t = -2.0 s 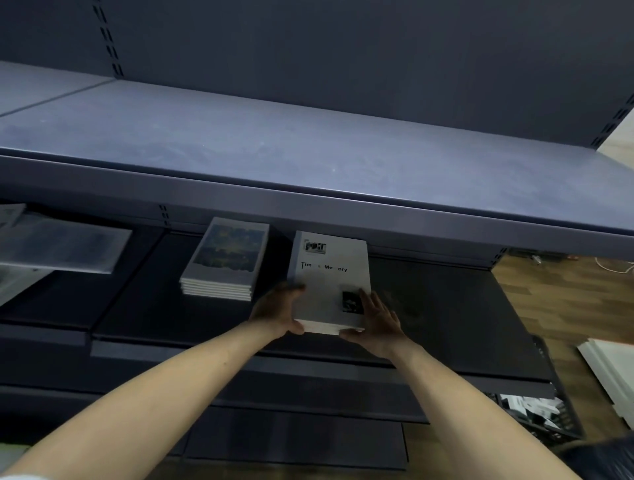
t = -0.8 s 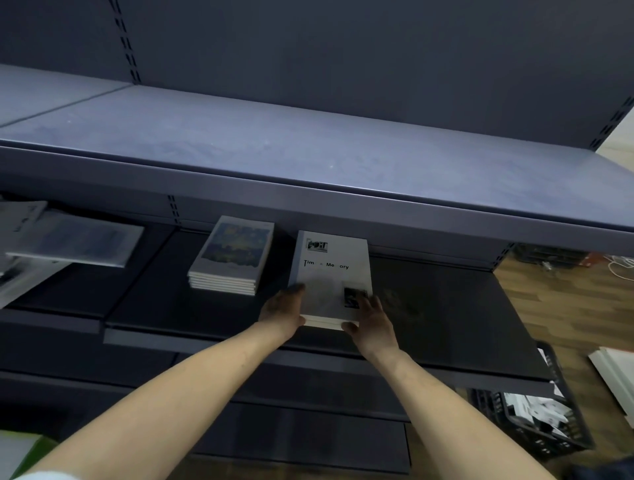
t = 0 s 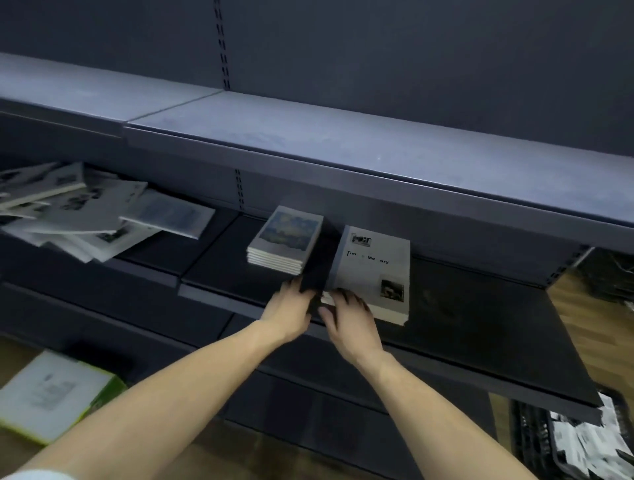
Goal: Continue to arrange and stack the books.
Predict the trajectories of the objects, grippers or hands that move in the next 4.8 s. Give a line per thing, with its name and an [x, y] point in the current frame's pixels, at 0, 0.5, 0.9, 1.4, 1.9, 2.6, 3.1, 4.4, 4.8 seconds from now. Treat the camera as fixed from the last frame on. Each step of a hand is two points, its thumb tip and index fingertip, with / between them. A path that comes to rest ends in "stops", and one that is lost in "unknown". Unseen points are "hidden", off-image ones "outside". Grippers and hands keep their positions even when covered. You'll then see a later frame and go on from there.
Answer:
small blue notebook with frosted cover: [169, 213] [169, 213] [169, 213] [169, 213] [169, 213] [139, 207] [128, 222] [153, 227] [229, 235]
left hand: [309, 312]/[317, 287] [190, 318]/[193, 288] [73, 319]/[80, 290] [57, 289]/[66, 261] [90, 244]/[89, 217] [107, 236]/[111, 211] [92, 244]/[90, 215] [136, 277]/[127, 257] [207, 269]/[206, 243]
right hand: [322, 307]/[328, 291] [213, 311]/[224, 289] [95, 315]/[112, 289] [87, 280]/[103, 258] [140, 240]/[143, 209] [128, 231]/[134, 225] [117, 268]/[111, 236] [156, 253]/[163, 226] [210, 267]/[240, 237]

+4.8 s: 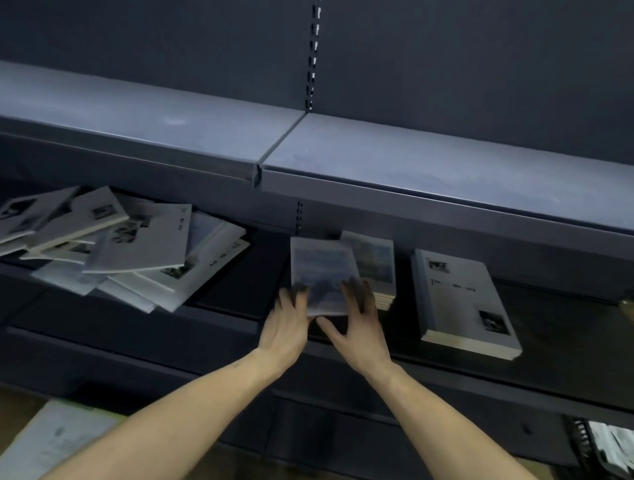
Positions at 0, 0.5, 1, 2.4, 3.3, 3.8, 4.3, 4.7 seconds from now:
small blue notebook with frosted cover: [325, 274] [367, 274] [366, 260] stops
white notebook with photo collage: [142, 238] [142, 238] [142, 238] [142, 238] [142, 238] [150, 240] [157, 257] [159, 260]
white Time Memory notebook with two dark photos: [79, 218] [79, 218] [79, 218] [79, 218] [79, 218] [79, 218] [88, 212] [94, 212]
left hand: [304, 314]/[302, 285] [351, 305]/[349, 274] [341, 281]/[347, 267] [257, 324]/[264, 306] [101, 275]/[124, 252] [111, 278]/[132, 268] [66, 239]/[63, 206] [63, 229]/[82, 219]
right hand: [320, 316]/[345, 278] [373, 309]/[384, 286] [378, 294]/[383, 272] [279, 327]/[271, 297] [152, 294]/[148, 266] [144, 283]/[143, 253] [154, 291]/[146, 277] [157, 296]/[149, 284]

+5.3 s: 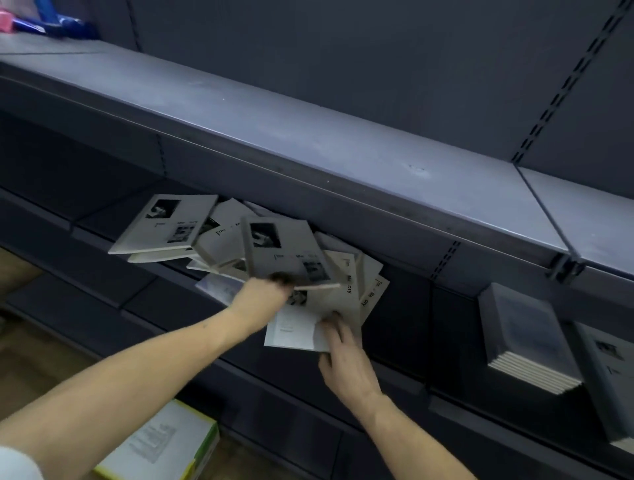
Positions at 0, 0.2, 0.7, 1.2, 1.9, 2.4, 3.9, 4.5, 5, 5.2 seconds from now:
white notebook with photo collage: [312, 307] [328, 333] hidden hidden hidden hidden hidden hidden hidden hidden
white Time Memory notebook with two dark photos: [287, 252] [325, 284] [320, 298] [322, 296] [348, 310] [436, 349] outside outside [626, 392] [621, 384]
left hand: [261, 303]/[280, 290] [296, 341]/[318, 328] [290, 376]/[307, 337] [302, 358]/[301, 298] [319, 367]/[310, 301] [409, 428]/[385, 342] outside outside outside outside
right hand: [326, 355]/[324, 319] [338, 357]/[358, 308] [329, 353]/[354, 307] [311, 356]/[354, 302] [328, 372]/[378, 323] [440, 451]/[503, 390] outside outside outside outside

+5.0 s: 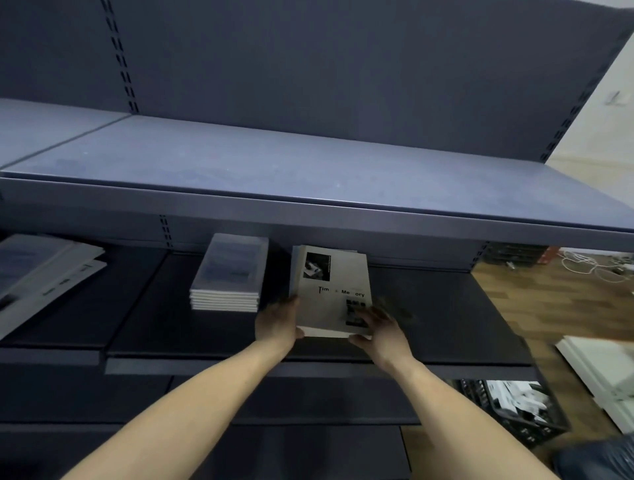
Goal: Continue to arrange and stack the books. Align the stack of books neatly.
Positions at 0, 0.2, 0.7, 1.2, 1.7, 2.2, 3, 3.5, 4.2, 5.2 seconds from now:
small blue notebook with frosted cover: [25, 259] [25, 259] [25, 259] [25, 259] [25, 259] [25, 259] [25, 259] [25, 259] [32, 291] [31, 293]
left hand: [302, 329]/[298, 297] [303, 325]/[301, 294] [305, 322]/[303, 300] [301, 321]/[300, 303] [307, 357]/[311, 319] [226, 383]/[216, 343] outside outside outside outside
right hand: [349, 335]/[355, 309] [354, 328]/[353, 304] [348, 325]/[351, 305] [353, 347]/[342, 318] [331, 365]/[329, 326] [259, 383]/[249, 346] outside outside outside outside

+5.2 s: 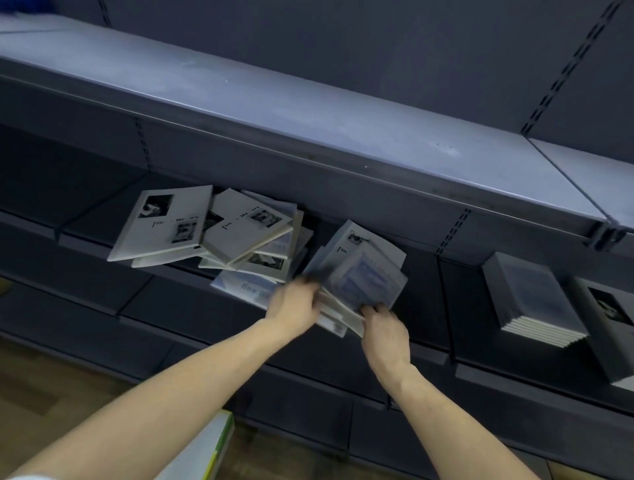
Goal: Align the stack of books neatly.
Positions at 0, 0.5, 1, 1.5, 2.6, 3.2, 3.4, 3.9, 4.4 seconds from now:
small blue notebook with frosted cover: [364, 280] [367, 279] [376, 279] [376, 271] [368, 284] [498, 313] [544, 327] outside outside
small blue One Day notebook: [278, 220] [275, 218] [327, 262] [346, 273] [359, 284] [460, 298] [494, 307] [493, 304] [520, 270]
left hand: [316, 297]/[321, 288] [269, 250]/[272, 239] [333, 288]/[340, 278] [352, 323]/[357, 320] [372, 330]/[348, 273] [497, 353]/[473, 302] [536, 364]/[514, 312] [537, 364]/[515, 311] [568, 308]/[538, 278]
right hand: [381, 342]/[366, 326] [379, 355]/[366, 336] [379, 348]/[366, 331] [375, 339]/[377, 307] [375, 324]/[389, 296] [504, 352]/[503, 324] [553, 362]/[547, 337] [543, 374]/[544, 337] [563, 325]/[599, 291]

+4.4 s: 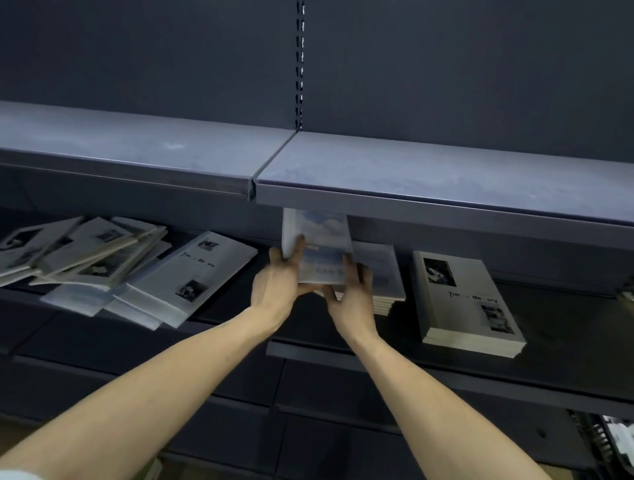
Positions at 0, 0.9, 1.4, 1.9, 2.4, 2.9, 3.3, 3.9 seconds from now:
small blue One Day notebook: [318, 245] [362, 277] [364, 271] [369, 266] [368, 261] [365, 259] stops
left hand: [315, 266]/[297, 244] [346, 309]/[352, 277] [345, 300]/[351, 275] [340, 289]/[357, 273] [347, 282]/[354, 267] [345, 281]/[353, 275] [351, 287]/[347, 268] [350, 276]/[353, 275]
right hand: [325, 284]/[349, 249] [366, 317]/[403, 279] [373, 307]/[387, 282] [359, 298]/[386, 272] [371, 297]/[380, 269] [371, 295]/[377, 266] [357, 282]/[382, 260] [360, 286]/[384, 261]

